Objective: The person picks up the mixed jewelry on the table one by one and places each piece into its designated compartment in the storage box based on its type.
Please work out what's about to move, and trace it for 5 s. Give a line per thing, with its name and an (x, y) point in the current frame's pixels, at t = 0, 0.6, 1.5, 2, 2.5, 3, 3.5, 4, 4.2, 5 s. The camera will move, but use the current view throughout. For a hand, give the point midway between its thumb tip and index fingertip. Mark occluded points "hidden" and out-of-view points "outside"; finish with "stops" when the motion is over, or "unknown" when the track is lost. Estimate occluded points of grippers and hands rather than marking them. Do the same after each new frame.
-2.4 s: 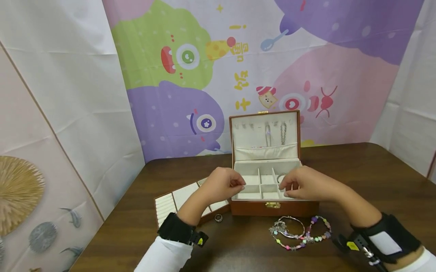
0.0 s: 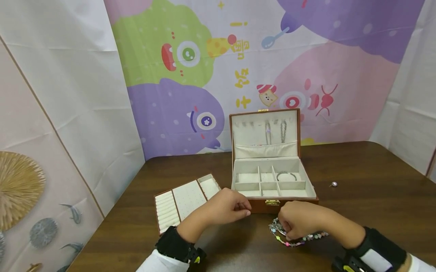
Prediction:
silver bangle: (287, 231) (295, 225) (266, 190) (260, 185) (253, 177) (252, 158) (249, 164) (249, 170) (250, 171) (251, 177)
left hand: (247, 209) (247, 209) (254, 194) (248, 188) (241, 178) (241, 156) (239, 159) (237, 161) (239, 160) (240, 159)
right hand: (285, 228) (282, 216) (270, 185) (267, 185) (288, 167) (298, 172) stops

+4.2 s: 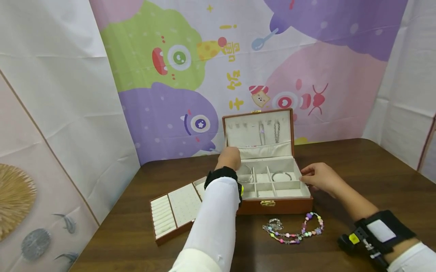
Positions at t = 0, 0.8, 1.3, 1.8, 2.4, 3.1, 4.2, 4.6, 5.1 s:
left hand: (234, 161) (235, 161) (235, 164) (244, 166) (246, 168) (237, 190) (245, 209) stops
right hand: (294, 175) (294, 175) (294, 175) (294, 175) (294, 175) (294, 175) (276, 210) (272, 224) (275, 222)

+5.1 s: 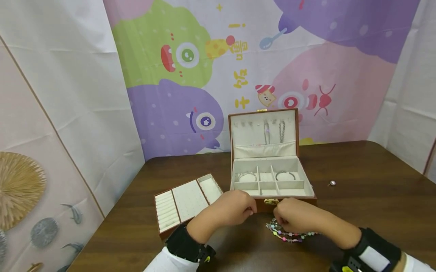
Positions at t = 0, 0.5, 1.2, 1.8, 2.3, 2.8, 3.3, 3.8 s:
thin silver pendant necklace: (276, 223) (279, 220) (278, 198) (275, 194) (270, 195) (266, 200) (266, 200) (275, 197)
left hand: (249, 208) (249, 207) (266, 189) (269, 181) (256, 167) (257, 169) (257, 170) (255, 176)
right hand: (277, 220) (280, 208) (274, 175) (273, 166) (268, 170) (259, 184) (259, 188) (271, 175)

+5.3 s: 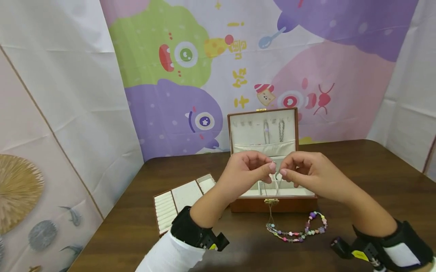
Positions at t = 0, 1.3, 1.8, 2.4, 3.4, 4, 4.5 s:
thin silver pendant necklace: (272, 193) (259, 144) (246, 140) (239, 141) (240, 141) (238, 132) (238, 133)
left hand: (270, 166) (254, 119) (244, 108) (236, 119) (233, 128) (244, 151) (243, 153)
right hand: (276, 172) (300, 180) stops

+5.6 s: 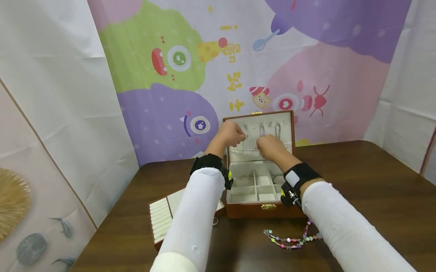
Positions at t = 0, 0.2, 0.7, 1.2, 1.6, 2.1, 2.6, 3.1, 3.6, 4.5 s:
thin silver pendant necklace: (243, 146) (244, 141) (249, 142) (249, 146) (231, 131) (233, 140) stops
colorful beaded necklace: (301, 240) (301, 240) (301, 240) (301, 240) (301, 240) (301, 240) (301, 240) (301, 240) (301, 240) (291, 245)
left hand: (241, 138) (241, 134) (248, 135) (246, 141) (244, 144) (249, 152) (249, 165) (242, 193) (239, 212) (243, 221)
right hand: (258, 150) (259, 153) (262, 155) (258, 155) (257, 154) (258, 154) (263, 175) (270, 204) (267, 230) (271, 232)

